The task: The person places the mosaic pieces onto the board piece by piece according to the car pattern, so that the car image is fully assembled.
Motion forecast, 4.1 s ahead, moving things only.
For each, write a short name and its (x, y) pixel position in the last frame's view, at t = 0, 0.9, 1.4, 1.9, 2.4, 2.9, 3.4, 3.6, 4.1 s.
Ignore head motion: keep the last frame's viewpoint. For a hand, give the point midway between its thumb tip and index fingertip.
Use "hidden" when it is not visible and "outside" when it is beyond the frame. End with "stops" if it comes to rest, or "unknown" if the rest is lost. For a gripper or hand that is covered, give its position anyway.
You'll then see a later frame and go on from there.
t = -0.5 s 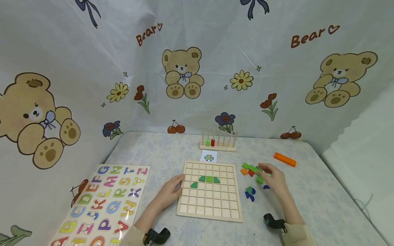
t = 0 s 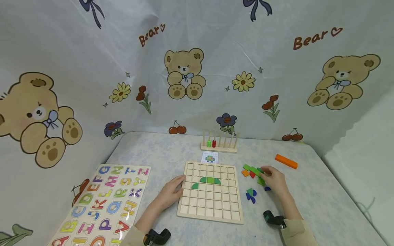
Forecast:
light green square mosaic piece: (258, 173) (258, 174) (258, 173) (253, 168) (235, 168) (219, 174) (207, 178) (204, 179) (202, 182)
right hand: (263, 171) (261, 173) (261, 173) (256, 167) (238, 169) (221, 175) (208, 178) (206, 180) (204, 183)

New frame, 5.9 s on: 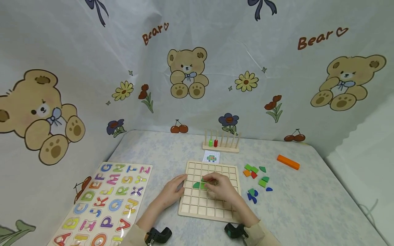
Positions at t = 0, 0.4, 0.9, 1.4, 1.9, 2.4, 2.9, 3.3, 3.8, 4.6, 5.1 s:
orange square mosaic piece: (247, 173) (247, 173) (247, 173) (247, 173) (246, 173) (246, 174) (244, 171) (240, 170) (231, 171) (217, 178) (212, 182)
right hand: (206, 183) (226, 173) (246, 169) (251, 170) (250, 173) (251, 174) (248, 171) (244, 169) (234, 172) (220, 179) (215, 183)

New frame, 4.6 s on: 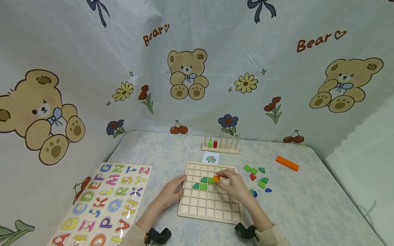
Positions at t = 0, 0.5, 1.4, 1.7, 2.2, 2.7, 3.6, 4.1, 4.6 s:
orange square mosaic piece: (217, 179) (212, 182) (211, 187) stops
right hand: (220, 180) (215, 184) (213, 188) (213, 188) (213, 188) (216, 184) (255, 173) (254, 177) (255, 177)

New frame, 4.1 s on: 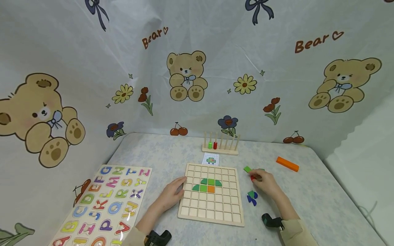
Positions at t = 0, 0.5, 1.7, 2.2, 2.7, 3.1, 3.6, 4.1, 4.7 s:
red quarter-circle mosaic piece: (252, 178) (251, 178) (248, 179) (247, 179) (249, 175) (244, 173) (232, 178) (223, 182) (219, 185)
right hand: (254, 178) (255, 178) (249, 179) (248, 178) (249, 174) (244, 173) (232, 177) (223, 181) (219, 186)

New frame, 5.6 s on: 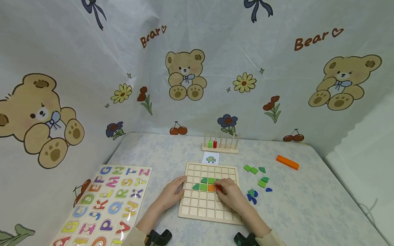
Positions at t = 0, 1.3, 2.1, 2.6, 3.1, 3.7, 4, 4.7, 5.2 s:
right hand: (217, 188) (218, 187) (263, 165) (267, 177) (270, 179) (266, 178) (265, 178) (266, 178) (262, 172)

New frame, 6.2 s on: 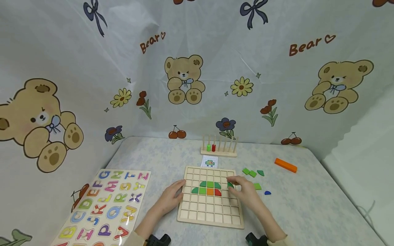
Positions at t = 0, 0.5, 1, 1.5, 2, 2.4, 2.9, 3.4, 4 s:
dark green quarter-circle mosaic piece: (230, 185) (226, 188) (225, 192) stops
right hand: (230, 184) (226, 189) (224, 192) (224, 192) (224, 192) (227, 187) (252, 172) (268, 168) (266, 171)

